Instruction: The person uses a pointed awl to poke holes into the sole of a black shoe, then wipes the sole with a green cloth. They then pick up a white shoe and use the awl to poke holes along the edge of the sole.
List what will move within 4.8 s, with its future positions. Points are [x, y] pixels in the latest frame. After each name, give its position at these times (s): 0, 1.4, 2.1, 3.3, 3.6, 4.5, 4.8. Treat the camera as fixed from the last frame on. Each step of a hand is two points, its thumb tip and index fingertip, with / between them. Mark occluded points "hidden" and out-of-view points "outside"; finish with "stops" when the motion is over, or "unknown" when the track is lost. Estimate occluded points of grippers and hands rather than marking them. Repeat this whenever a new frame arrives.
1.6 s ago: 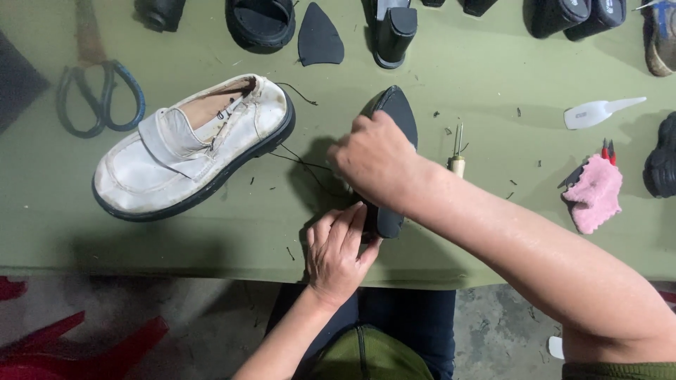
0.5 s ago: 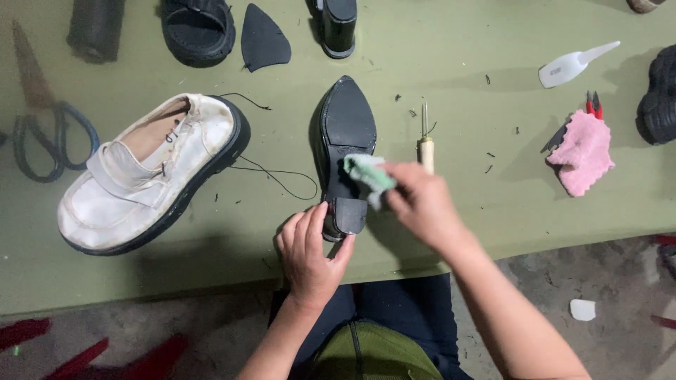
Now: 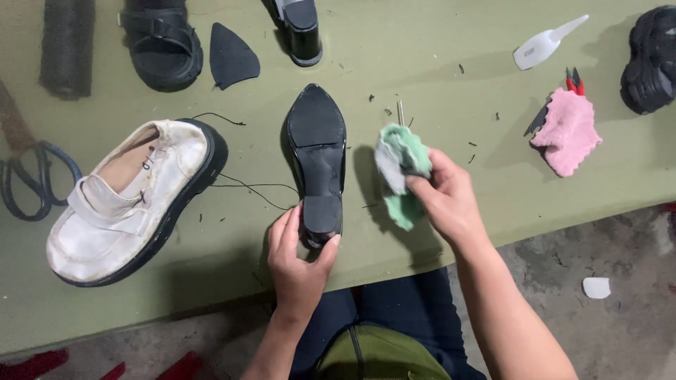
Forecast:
black pointed block-heel shoe: [318, 164] [305, 157] [305, 155] [317, 163] stops
green cloth: [401, 172] [374, 144] [340, 127] [358, 211] [332, 186] [330, 179] [383, 197]
right hand: [410, 181]/[403, 162] [404, 166]/[373, 137] [358, 148]/[335, 121] [377, 215]/[364, 208] [356, 192]/[342, 179] [352, 186]/[328, 180] [400, 203]/[384, 193]

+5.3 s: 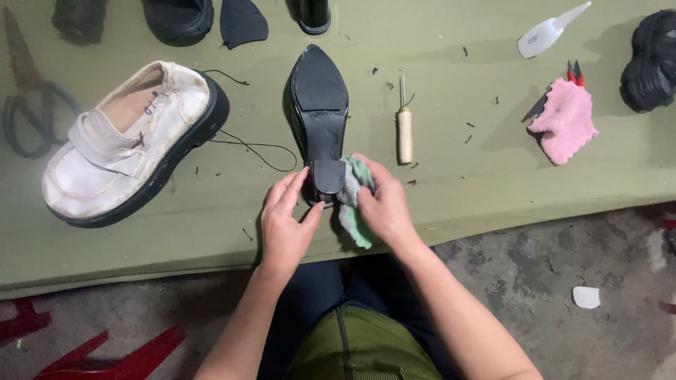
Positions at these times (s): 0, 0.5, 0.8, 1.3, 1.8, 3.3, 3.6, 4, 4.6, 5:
green cloth: [356, 201] [322, 257] [292, 249] [275, 166] [306, 209] [271, 126] [268, 70] [285, 81] [337, 41] [332, 62]
left hand: [319, 204]/[305, 167] [314, 206]/[306, 172] [288, 271]/[268, 220] [267, 182]/[256, 154] [296, 222]/[298, 201] [262, 138]/[257, 116] [257, 86]/[251, 62] [276, 90]/[278, 96] [294, 50]/[307, 44] [320, 69]/[337, 68]
right hand: [366, 189]/[355, 156] [329, 253]/[321, 220] [301, 273]/[293, 229] [329, 215]/[350, 185] [326, 200]/[342, 176] [311, 199]/[343, 171] [337, 199]/[367, 168] [334, 197]/[370, 168] [327, 200]/[357, 172] [329, 198]/[357, 174]

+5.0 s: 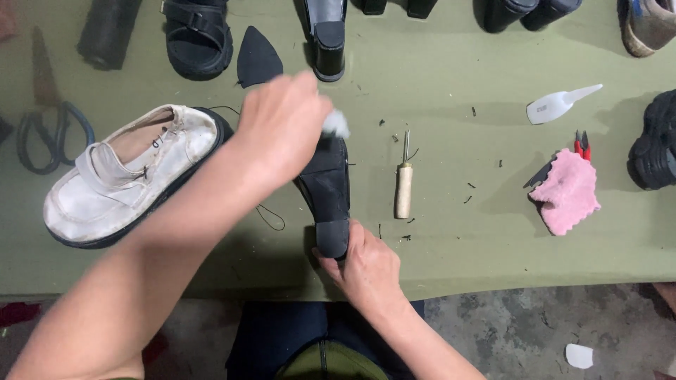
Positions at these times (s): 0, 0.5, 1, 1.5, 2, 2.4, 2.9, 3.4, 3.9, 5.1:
green cloth: [335, 125] [356, 128] [380, 133] [317, 163] [318, 190] [310, 196] [294, 166] [313, 115] [282, 207] [243, 219]
left hand: [322, 131]/[340, 131] [349, 114]/[350, 114] [368, 93]/[362, 108] [298, 162]/[300, 160] [296, 211]/[310, 195] [282, 221]/[299, 203] [261, 175]/[280, 174] [289, 138]/[297, 111] [250, 218]/[278, 203] [291, 203]/[280, 173]
right hand: [318, 251]/[349, 230] [319, 249]/[349, 227] [322, 258]/[349, 233] [316, 257]/[347, 235] [311, 259]/[346, 235] [310, 258]/[346, 234] [310, 255]/[346, 232] [307, 255]/[343, 236] [306, 245]/[343, 224] [353, 248]/[352, 216]

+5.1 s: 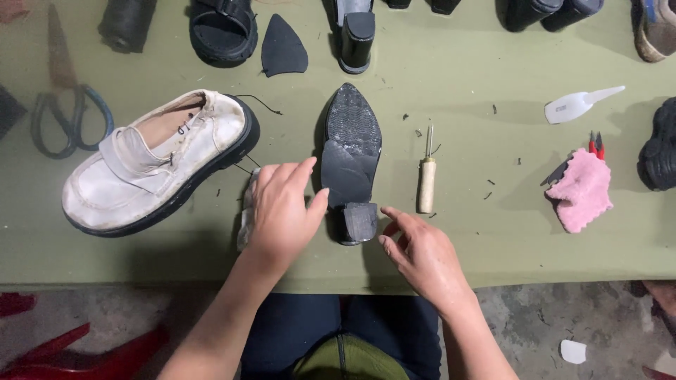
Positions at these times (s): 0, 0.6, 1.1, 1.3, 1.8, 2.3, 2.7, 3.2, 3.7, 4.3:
left hand: [323, 193]/[313, 163] [307, 179]/[363, 159] [324, 174]/[371, 160] [332, 176]/[360, 167] [325, 169]/[348, 172] [334, 136]/[354, 136] [352, 122]/[368, 121] [320, 148]/[329, 113] [329, 231]/[308, 180] [350, 246]/[321, 200]
right hand: [385, 239]/[383, 208] [396, 253]/[394, 223] [398, 254]/[396, 226] [399, 255]/[398, 226] [391, 256]/[391, 225] [391, 254]/[392, 223] [397, 249]/[397, 221] [392, 155]/[394, 136] [359, 166]/[352, 130] [355, 160]/[343, 131]

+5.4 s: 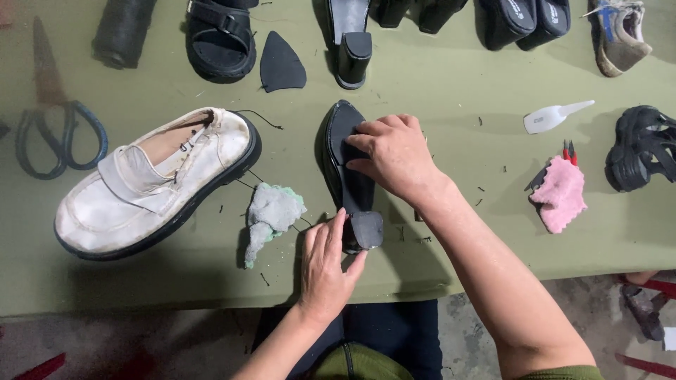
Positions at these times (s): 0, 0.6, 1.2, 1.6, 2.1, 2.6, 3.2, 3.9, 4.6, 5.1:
green cloth: [272, 215] [272, 215] [272, 215] [281, 207] [288, 199] [384, 225] [509, 148] [503, 152] stops
wooden-handled awl: [430, 189] [430, 189] [430, 189] [430, 189] [430, 189] [430, 189] [430, 189] [458, 167] stops
left hand: [364, 246]/[340, 211] [365, 248]/[343, 211] [368, 250]/[347, 211] [296, 221]/[272, 188] [292, 207]/[295, 188] [400, 223]/[398, 196] [337, 245]/[332, 216] [368, 250]/[344, 211] [367, 247]/[342, 221] [279, 250]/[235, 211]
right hand: [351, 165]/[349, 140] [356, 142]/[356, 137] [413, 119]/[408, 125] [476, 193]/[477, 180] [419, 207]/[440, 176] [398, 268]/[425, 189] [476, 165]/[514, 134] [446, 169]/[462, 150] [350, 152]/[349, 143] [409, 192]/[404, 180]

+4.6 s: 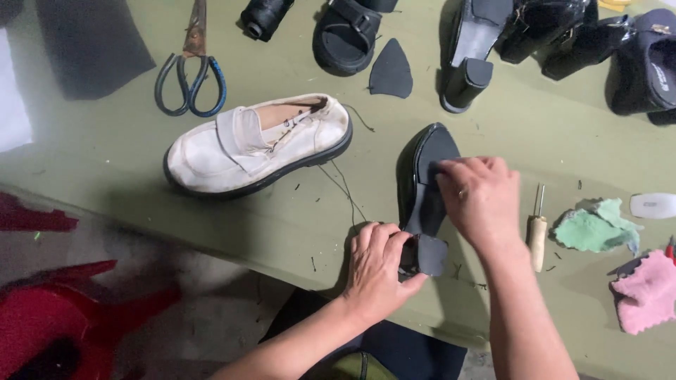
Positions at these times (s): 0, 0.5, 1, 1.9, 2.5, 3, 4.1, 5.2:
black pointed block-heel shoe: [426, 198] [431, 197] [431, 197] [440, 196] outside outside outside outside
black pointed rubber sole piece: [391, 72] [391, 72] [391, 72] [391, 72] [391, 72] [391, 72] [391, 72] [378, 63]
left hand: [423, 272]/[406, 238] [342, 245]/[321, 196] [374, 249]/[371, 219] [371, 255]/[374, 232] [350, 241]/[351, 228] [356, 238]/[356, 226] [359, 240]/[360, 224] [353, 237]/[353, 225]
right hand: [439, 175]/[440, 166] [489, 234]/[487, 221] [466, 278]/[464, 250] [409, 266]/[441, 245] [425, 76]/[459, 57] [405, 32]/[439, 27] [451, 118]/[456, 126] [373, 85]/[397, 87]

